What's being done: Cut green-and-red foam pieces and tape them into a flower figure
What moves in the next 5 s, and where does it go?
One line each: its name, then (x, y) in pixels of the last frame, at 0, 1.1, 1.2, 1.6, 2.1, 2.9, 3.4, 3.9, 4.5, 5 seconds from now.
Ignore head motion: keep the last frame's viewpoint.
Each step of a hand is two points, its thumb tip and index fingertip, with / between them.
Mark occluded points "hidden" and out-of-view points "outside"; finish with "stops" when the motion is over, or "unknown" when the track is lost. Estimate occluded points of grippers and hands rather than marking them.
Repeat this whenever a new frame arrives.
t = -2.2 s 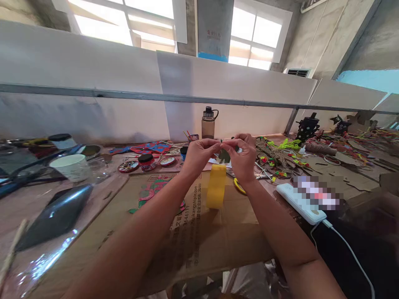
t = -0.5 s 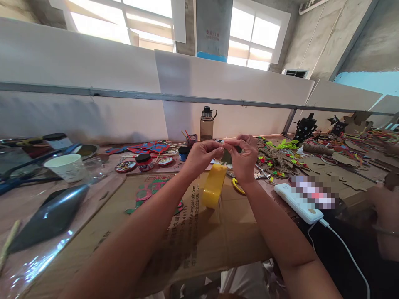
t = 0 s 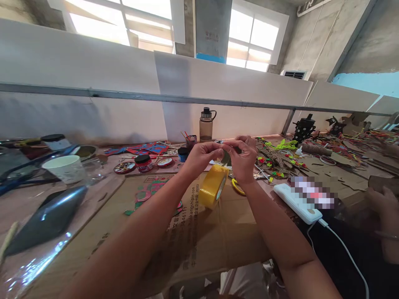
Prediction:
green-and-red foam cutout: (226, 156) (226, 156) (226, 156) (228, 156) (231, 154) (225, 150) (226, 149) (225, 149) (220, 146) (211, 142)
yellowish roll of clear tape: (213, 187) (213, 187) (213, 187) (213, 186) (212, 185) (211, 184) (213, 180) (213, 182) (210, 180) (203, 173)
left hand: (226, 152)/(225, 155) (225, 150)/(225, 151) (224, 148)/(224, 153) (232, 157)/(226, 152) (230, 152)/(222, 153) (221, 145)/(214, 149) (223, 145)/(216, 147) (224, 145)/(219, 150) (216, 139)/(213, 146) (208, 136)/(206, 145)
right hand: (222, 144)/(222, 143) (223, 144)/(223, 145) (223, 144)/(223, 144) (223, 144)/(224, 145) (243, 138)/(261, 127) (214, 160)/(224, 145) (217, 158)/(220, 150) (214, 158)/(220, 150) (213, 160)/(222, 144) (192, 192)/(199, 179)

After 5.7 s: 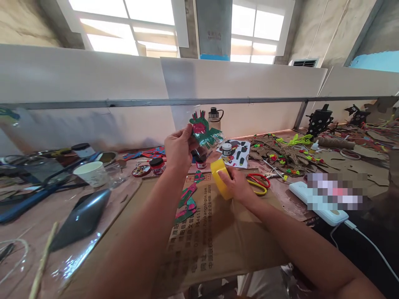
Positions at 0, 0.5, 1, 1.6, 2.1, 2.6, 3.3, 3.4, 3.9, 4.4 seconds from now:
green-and-red foam cutout: (203, 130) (212, 128) (213, 130) (215, 130) (214, 128) (218, 129) (220, 130) (220, 130) (217, 126) (194, 117)
yellowish roll of clear tape: (221, 179) (229, 177) (230, 178) (227, 181) stops
scissors with yellow and red handles: (255, 182) (255, 182) (255, 182) (250, 181) (269, 167) (259, 166) (244, 160) (243, 160) (242, 159) (250, 180)
left hand: (194, 120)/(194, 131) (204, 119)/(201, 130) (216, 134)/(212, 134) (217, 133)/(214, 132) (217, 131)/(215, 130) (221, 132)/(218, 130) (223, 134)/(219, 132) (222, 133)/(219, 132) (220, 130)/(216, 129) (197, 121)/(194, 122)
right hand: (218, 171)/(220, 176) (213, 150)/(216, 152) (216, 150)/(219, 152) (250, 183)/(250, 179) (268, 169)/(261, 161) (255, 173)/(253, 164) (239, 170)/(245, 163) (241, 169)/(246, 162) (246, 163)/(246, 159) (251, 181)/(249, 175)

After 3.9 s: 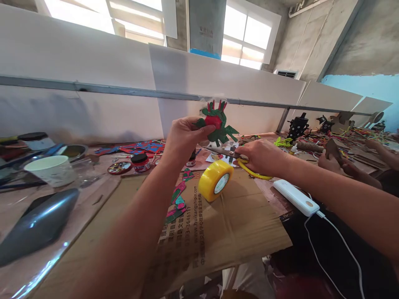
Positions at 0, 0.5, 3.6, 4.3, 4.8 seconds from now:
green-and-red foam cutout: (216, 124) (192, 113) (184, 119) (199, 158) (198, 158)
scissors with yellow and red handles: (237, 157) (240, 179) (243, 178) stops
left hand: (219, 128)/(214, 127) (196, 118)/(191, 118) (187, 120)/(184, 122) (195, 154)/(190, 157) (184, 151)/(180, 156)
right hand: (239, 162)/(238, 158) (240, 179)/(238, 174) (176, 163)/(175, 161) (198, 170)/(200, 163) (201, 168)/(203, 168)

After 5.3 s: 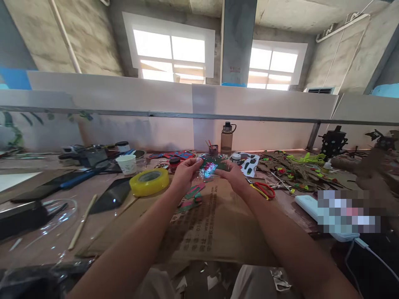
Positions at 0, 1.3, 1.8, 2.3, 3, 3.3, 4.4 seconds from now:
green-and-red foam cutout: (212, 165) (212, 166) (213, 171) (213, 173) (213, 171) (211, 175) (211, 170)
left hand: (205, 162)/(201, 163) (207, 167)/(202, 163) (208, 169)/(204, 167) (212, 171)/(208, 172) (206, 165)/(202, 174) (211, 174)/(206, 174) (207, 169)/(198, 173)

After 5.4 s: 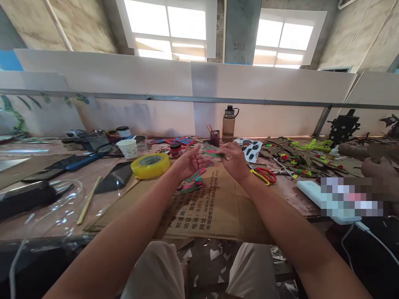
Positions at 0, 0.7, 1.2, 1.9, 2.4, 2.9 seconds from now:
left hand: (202, 146)/(204, 153) (208, 157)/(204, 152) (203, 151)/(201, 156) (211, 157)/(206, 150) (195, 146)/(193, 146) (143, 153)/(138, 152)
right hand: (222, 156)/(215, 155) (217, 153)/(216, 154) (222, 151)/(217, 154) (215, 154)/(217, 156) (216, 159)/(218, 162) (216, 163)/(217, 164)

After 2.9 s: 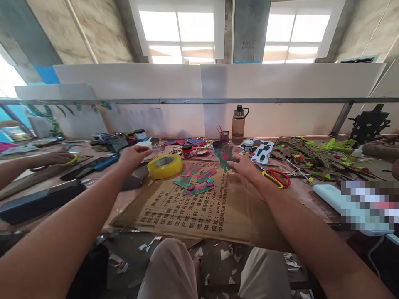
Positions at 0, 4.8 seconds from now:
black smartphone: (136, 177) (130, 168)
left hand: (158, 154)/(154, 153) (149, 163)/(139, 158)

